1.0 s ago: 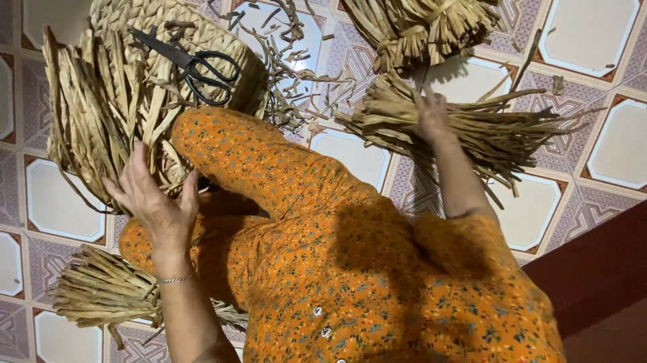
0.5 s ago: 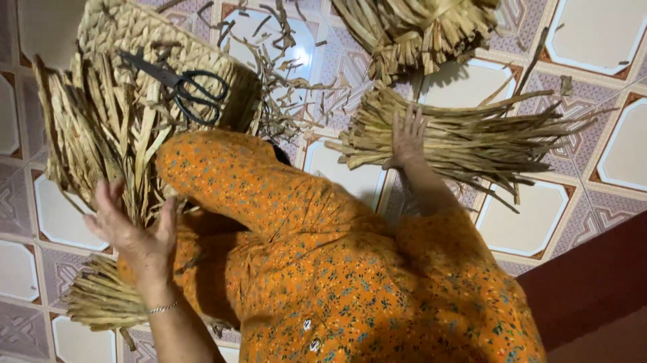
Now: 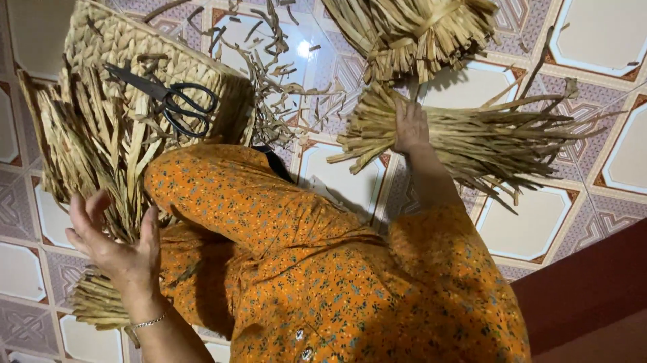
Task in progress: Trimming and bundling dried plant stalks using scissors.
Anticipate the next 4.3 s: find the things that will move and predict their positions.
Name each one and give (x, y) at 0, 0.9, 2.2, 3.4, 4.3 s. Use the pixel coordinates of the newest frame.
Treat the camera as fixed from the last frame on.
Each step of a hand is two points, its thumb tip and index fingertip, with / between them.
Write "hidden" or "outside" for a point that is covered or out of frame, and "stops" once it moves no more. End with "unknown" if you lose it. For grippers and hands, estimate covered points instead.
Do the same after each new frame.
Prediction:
loose bundle of dried stalks: (452, 136) (456, 137) (204, 156) outside outside
left hand: (154, 215)/(82, 204) (117, 214)/(52, 208) (165, 303)/(68, 256) outside (156, 337)/outside
right hand: (392, 140)/(401, 96) (401, 138)/(412, 100) (187, 95)/(132, 67) (113, 362)/(114, 338) (218, 352)/(213, 322)

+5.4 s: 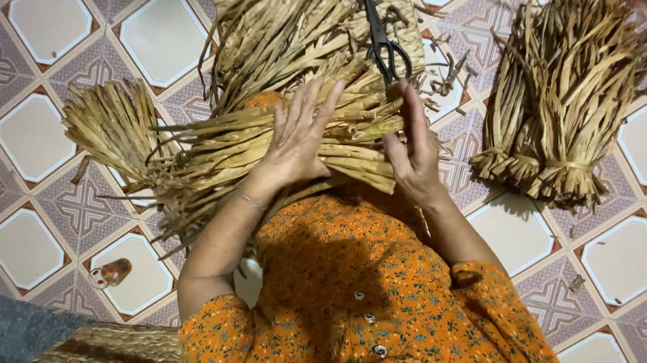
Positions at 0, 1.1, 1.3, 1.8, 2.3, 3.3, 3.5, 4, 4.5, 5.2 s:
loose bundle of dried stalks: (273, 146) (271, 137) (271, 140) (268, 148) (270, 162) (265, 177) (262, 177) (263, 170) (261, 158) (281, 142)
single dried stalk: hidden (392, 164) (454, 148) (489, 224) (359, 68) (309, 85) (303, 96) (331, 87) (382, 80) hidden
left hand: (331, 174)/(337, 84) (331, 143)/(311, 69) (332, 158)/(316, 75) (318, 149)/(319, 88) (314, 155)/(325, 126) (315, 177)/(321, 128) (317, 183)/(315, 130) (330, 195)/(306, 113) (311, 163)/(309, 105) (308, 137)/(286, 129)
right hand: (386, 135)/(408, 88) (420, 145)/(423, 141) (516, 114)/(539, 102) (614, 104)/(614, 88) (360, 79)/(360, 70) (315, 64)/(316, 64) (300, 81)/(308, 84) (339, 98)/(337, 93) (369, 60)/(367, 61) (372, 106)/(371, 86)

